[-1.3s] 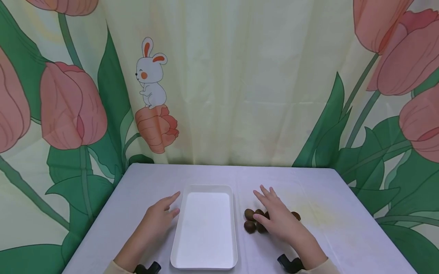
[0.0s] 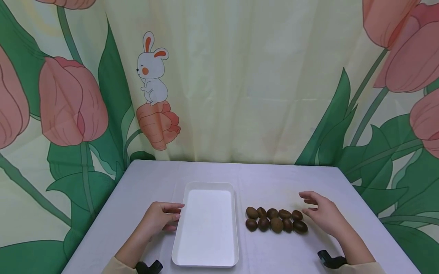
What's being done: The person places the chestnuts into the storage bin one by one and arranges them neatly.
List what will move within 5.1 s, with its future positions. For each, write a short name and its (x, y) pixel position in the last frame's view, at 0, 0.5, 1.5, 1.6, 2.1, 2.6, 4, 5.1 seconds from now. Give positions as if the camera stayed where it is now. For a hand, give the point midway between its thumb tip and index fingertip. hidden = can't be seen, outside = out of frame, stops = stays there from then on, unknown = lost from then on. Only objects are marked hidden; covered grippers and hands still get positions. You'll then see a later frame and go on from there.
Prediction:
brown chestnut: (297, 215) (297, 215) (296, 214) (296, 214) (295, 213) (295, 212) (245, 192) (206, 193)
right hand: (304, 203) (302, 212) (298, 214) (298, 214) (300, 213) (300, 213) (248, 191) (209, 193)

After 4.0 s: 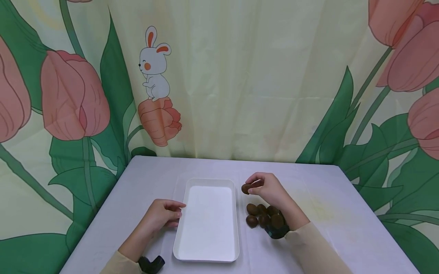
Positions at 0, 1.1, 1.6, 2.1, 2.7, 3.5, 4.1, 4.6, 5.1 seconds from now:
brown chestnut: (246, 189) (207, 189) (201, 190) stops
right hand: (249, 188) (210, 190) (203, 191) (203, 193) (205, 193) (212, 186) (231, 180) (251, 187) (275, 193)

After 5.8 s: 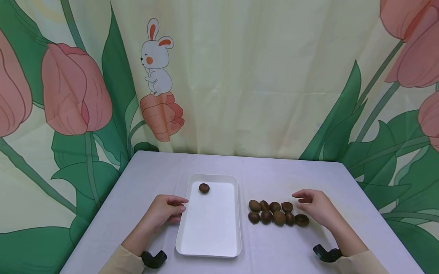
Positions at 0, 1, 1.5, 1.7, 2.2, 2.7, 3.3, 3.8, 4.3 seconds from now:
brown chestnut: (302, 220) (302, 222) (302, 222) (303, 218) (291, 208) (271, 198) (252, 186) (235, 184) (224, 185)
right hand: (298, 201) (305, 220) (306, 220) (306, 217) (295, 207) (274, 198) (254, 186) (238, 185) (226, 185)

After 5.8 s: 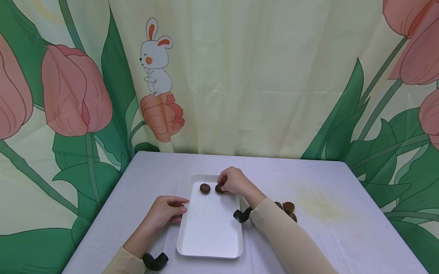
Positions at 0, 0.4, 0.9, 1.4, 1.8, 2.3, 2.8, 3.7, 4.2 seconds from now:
right hand: (223, 189) (223, 188) (223, 185) (223, 185) (221, 187) (222, 189) (224, 185) (243, 185) (260, 187)

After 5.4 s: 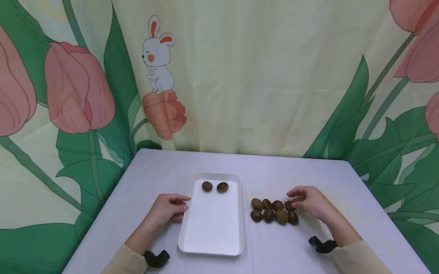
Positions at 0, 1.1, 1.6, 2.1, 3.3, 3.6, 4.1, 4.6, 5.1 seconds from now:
brown chestnut: (290, 205) (289, 206) (289, 205) (287, 200) (258, 195) (248, 192) (232, 189) (221, 188) (211, 192)
right hand: (293, 201) (290, 206) (290, 205) (288, 200) (258, 195) (249, 193) (233, 189) (221, 189) (212, 193)

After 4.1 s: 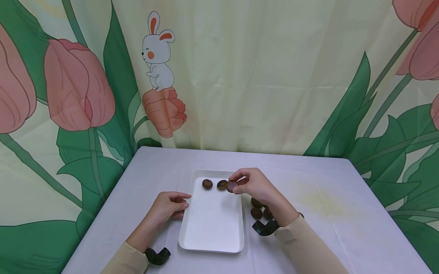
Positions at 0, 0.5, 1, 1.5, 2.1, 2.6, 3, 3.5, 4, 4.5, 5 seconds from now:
brown chestnut: (233, 186) (221, 185) (212, 190) (208, 195) stops
right hand: (233, 187) (221, 186) (212, 191) (209, 196) (207, 196) (208, 194) (209, 194) (211, 190) (218, 185) (228, 185) (239, 185)

